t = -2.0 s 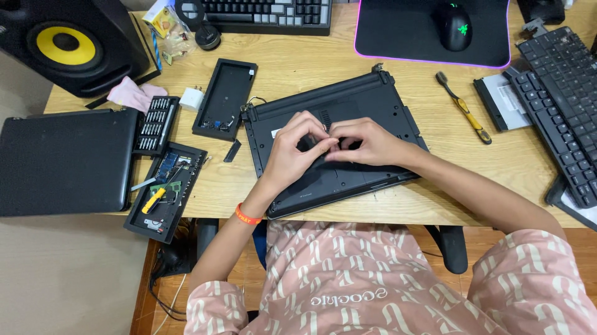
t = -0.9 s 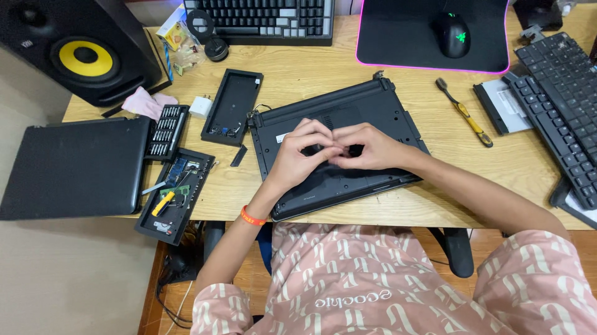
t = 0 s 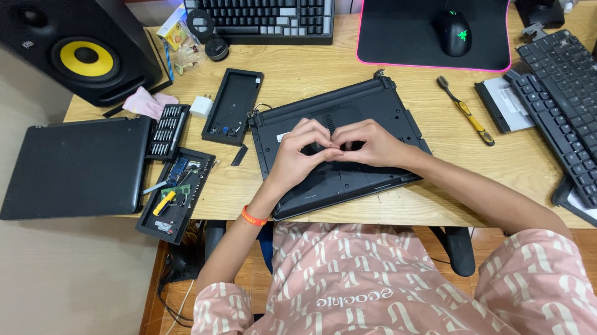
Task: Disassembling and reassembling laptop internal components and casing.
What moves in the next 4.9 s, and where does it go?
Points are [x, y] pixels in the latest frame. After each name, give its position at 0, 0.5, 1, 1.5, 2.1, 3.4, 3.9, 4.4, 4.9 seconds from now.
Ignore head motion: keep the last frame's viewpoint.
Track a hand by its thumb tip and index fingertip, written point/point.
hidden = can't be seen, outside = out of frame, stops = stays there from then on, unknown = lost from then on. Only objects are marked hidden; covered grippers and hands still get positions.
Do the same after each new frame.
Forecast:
small red screwdriver: [341, 149] [329, 150] [332, 150] [332, 150] [331, 147] [329, 145] [331, 145] [333, 145] [336, 141]
left hand: [337, 155]/[329, 149] [332, 170]/[328, 155] [330, 165]/[325, 156] stops
right hand: [334, 160]/[336, 151] [335, 159]/[327, 156] [339, 158]/[331, 158] [335, 153]/[329, 145] [331, 153]/[316, 147] [332, 146]/[321, 150] [330, 154]/[321, 149] [333, 141]/[322, 148] [336, 132]/[325, 139]

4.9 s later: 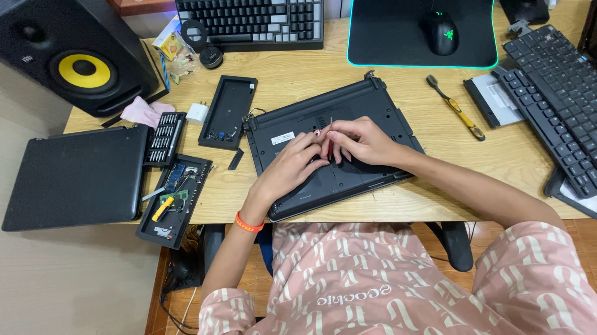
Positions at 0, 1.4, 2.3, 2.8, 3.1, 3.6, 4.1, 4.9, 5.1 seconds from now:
small red screwdriver: [330, 141] [329, 145] [328, 151] [327, 154] [326, 157] stops
right hand: [330, 133]/[319, 140] [331, 134]/[320, 140] [333, 140]/[327, 145] [330, 147]/[327, 151] [328, 147]/[325, 150] [325, 152]/[320, 153] [324, 154]/[317, 151] [327, 155]/[319, 156] [325, 162]/[315, 157]

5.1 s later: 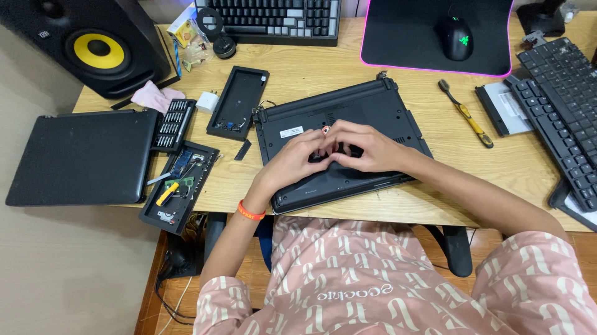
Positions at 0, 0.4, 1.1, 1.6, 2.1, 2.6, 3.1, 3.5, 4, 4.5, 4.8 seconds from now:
small red screwdriver: [334, 151] [335, 145] [341, 145] [344, 142] [350, 135] [351, 135] [353, 136] [357, 134] [355, 145] [343, 152] [340, 154]
right hand: [334, 154]/[325, 149] [335, 149]/[328, 145] [336, 150]/[328, 148] [343, 144]/[324, 145] [351, 132]/[331, 140] [352, 132]/[332, 140] [351, 129]/[335, 141] [355, 124]/[340, 140] [359, 122]/[346, 142] [343, 133]/[347, 151] [339, 141]/[343, 153]

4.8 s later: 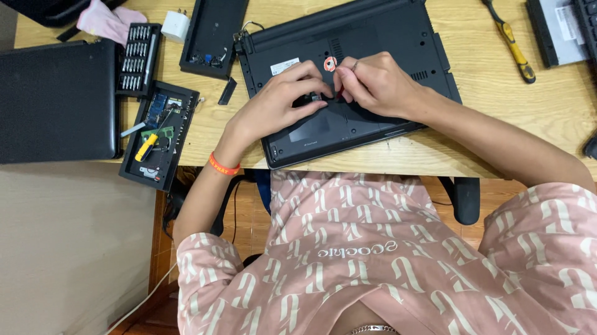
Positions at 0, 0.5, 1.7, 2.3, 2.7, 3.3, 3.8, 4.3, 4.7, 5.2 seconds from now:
left hand: [324, 108]/[327, 94] [325, 108]/[328, 94] [333, 107]/[321, 96] [332, 106]/[320, 94] [333, 105]/[324, 94] [324, 105]/[326, 93] [320, 92]/[328, 80] [320, 89]/[329, 82] [319, 94]/[324, 90] [331, 105]/[327, 94]
right hand: [340, 71]/[345, 86] [338, 72]/[346, 85] [335, 94]/[334, 82] [339, 87]/[334, 85] [338, 86]/[335, 86] [340, 84]/[337, 81] [338, 76]/[339, 78] [341, 74]/[339, 75] [338, 79]/[336, 78] [335, 87]/[334, 87]

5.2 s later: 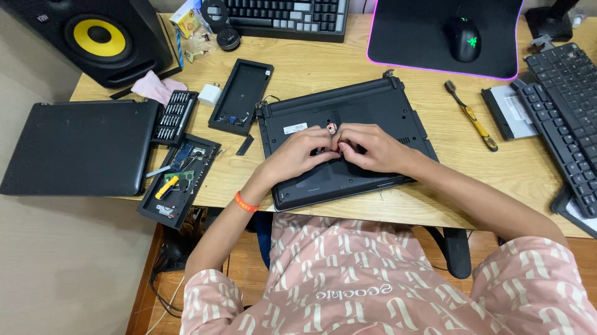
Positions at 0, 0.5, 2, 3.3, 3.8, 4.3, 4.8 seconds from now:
small red screwdriver: [339, 150] [335, 145] [339, 149] [340, 140] [339, 143] [348, 140] [336, 147]
left hand: [336, 159]/[333, 151] [337, 160]/[328, 148] [339, 158]/[341, 151] [328, 154]/[335, 133] [320, 141]/[330, 133] [323, 127]/[330, 119] [334, 140]/[340, 135]
right hand: [340, 146]/[339, 146] [340, 145]/[337, 141] [340, 145]/[337, 142] [339, 142]/[330, 133] [339, 144]/[334, 142] [330, 151]/[346, 143] [341, 161]/[342, 149]

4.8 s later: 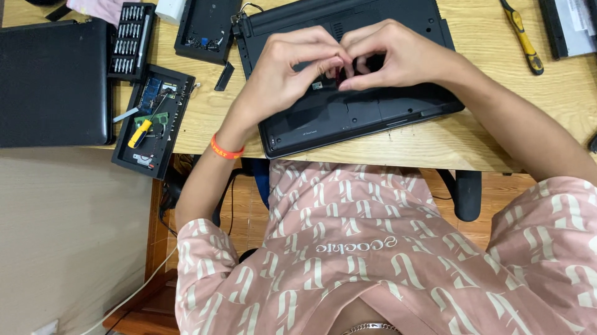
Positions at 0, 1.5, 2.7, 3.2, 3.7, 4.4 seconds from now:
left hand: [338, 62]/[346, 55] [349, 69]/[332, 60] [351, 69]/[346, 62] [348, 66]/[350, 57] [346, 69]/[335, 56] [339, 86]/[331, 65]

